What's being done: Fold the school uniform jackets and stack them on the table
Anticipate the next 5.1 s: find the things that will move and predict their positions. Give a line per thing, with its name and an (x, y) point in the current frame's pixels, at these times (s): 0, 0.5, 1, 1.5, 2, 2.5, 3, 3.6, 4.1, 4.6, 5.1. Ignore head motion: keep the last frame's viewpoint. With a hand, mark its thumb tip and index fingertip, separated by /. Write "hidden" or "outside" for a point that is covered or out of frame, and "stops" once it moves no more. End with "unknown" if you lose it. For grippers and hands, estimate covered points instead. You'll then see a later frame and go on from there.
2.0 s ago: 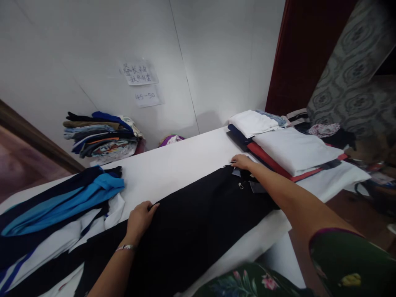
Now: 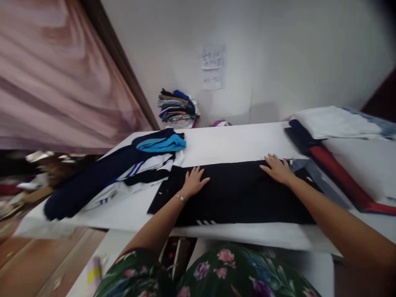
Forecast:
black jacket with grey collar and white stripes: (238, 193) (238, 193) (231, 194) (230, 193) (230, 193) (230, 193) (235, 191) (239, 187) (231, 187) stops
left hand: (208, 179)/(204, 171) (191, 178)/(188, 173) (170, 176)/(170, 174) (190, 180)/(184, 174) (196, 177)/(191, 168) (208, 191)/(207, 180) stops

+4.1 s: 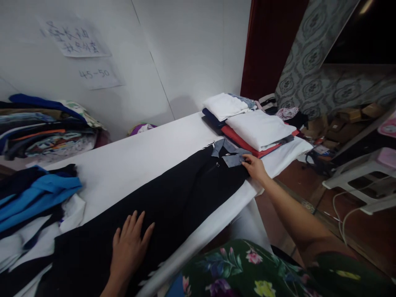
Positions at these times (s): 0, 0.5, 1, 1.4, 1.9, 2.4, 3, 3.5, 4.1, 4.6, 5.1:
black jacket with grey collar and white stripes: (168, 208) (161, 215) (161, 215) (161, 215) (161, 215) (161, 215) (161, 215) (174, 215) (172, 217) (170, 220) (167, 225)
left hand: (148, 227)/(144, 213) (150, 227)/(144, 214) (150, 227)/(145, 214) (152, 227)/(146, 213) (153, 225)/(147, 213) (157, 227)/(149, 214) (73, 270)/(60, 273) (73, 258)/(68, 266) (82, 250)/(77, 261) unknown
right hand: (242, 163)/(239, 156) (226, 171)/(223, 159) (191, 175)/(194, 162) (194, 169)/(198, 158) (205, 160)/(209, 152) (171, 207)/(169, 192) (174, 207)/(171, 193) (175, 207)/(172, 192) unknown

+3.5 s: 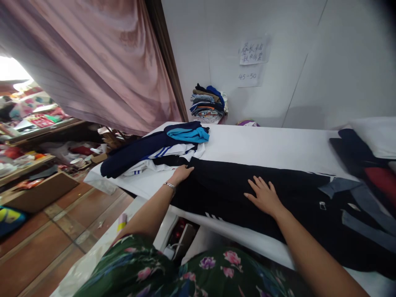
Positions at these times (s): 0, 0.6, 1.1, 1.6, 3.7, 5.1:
black jacket with grey collar and white stripes: (249, 196) (249, 196) (249, 196) (249, 196) (280, 198) (302, 204)

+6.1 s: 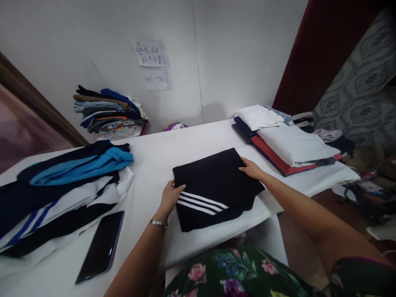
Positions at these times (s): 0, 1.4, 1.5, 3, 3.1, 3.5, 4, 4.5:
left hand: (185, 185)/(179, 181) (196, 218)/(200, 210) (202, 220)/(202, 209) (184, 227)/(194, 222) (184, 229)/(194, 223) (203, 201)/(200, 190) (207, 203)/(204, 189) (205, 203)/(204, 189)
right hand: (239, 168)/(235, 158) (252, 200)/(244, 193) (249, 204)/(242, 195) (253, 201)/(239, 192) (256, 202)/(239, 193) (231, 198)/(220, 185) (218, 186)/(216, 173) (222, 164)/(225, 156)

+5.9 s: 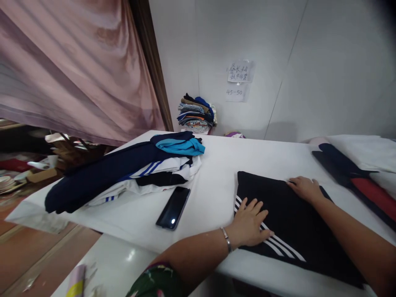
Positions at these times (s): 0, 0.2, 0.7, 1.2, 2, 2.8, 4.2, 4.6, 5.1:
left hand: (275, 234)/(269, 211) (274, 233)/(268, 211) (270, 221)/(265, 207) (244, 173)/(242, 179) (246, 181)/(241, 173) (253, 199)/(249, 187) (251, 197)/(247, 185) stops
right hand: (287, 183)/(287, 181) (289, 186)/(287, 180) (317, 209)/(318, 200) (316, 207)/(315, 199) (315, 207)/(315, 199) (313, 205)/(313, 197) (314, 204)/(313, 195) (313, 204)/(312, 195) (316, 203)/(315, 195)

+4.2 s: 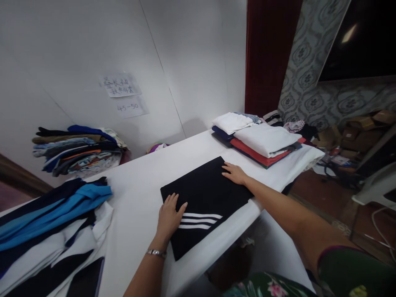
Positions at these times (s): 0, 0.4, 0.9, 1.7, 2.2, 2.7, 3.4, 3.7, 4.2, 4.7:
left hand: (184, 204)/(178, 195) (184, 204)/(179, 195) (182, 202)/(178, 194) (200, 230)/(201, 218) (195, 230)/(199, 219) (176, 251)/(188, 228) (183, 255)/(187, 232) (192, 250)/(190, 230) (182, 247)/(192, 227) (172, 225)/(170, 214)
right hand: (222, 173)/(221, 167) (221, 173)/(221, 167) (222, 172)/(221, 166) (243, 202)/(234, 194) (244, 201)/(234, 195) (247, 201)/(234, 194) (249, 201)/(236, 196) (235, 213)/(224, 206) (247, 199)/(231, 194) (245, 193)/(233, 183)

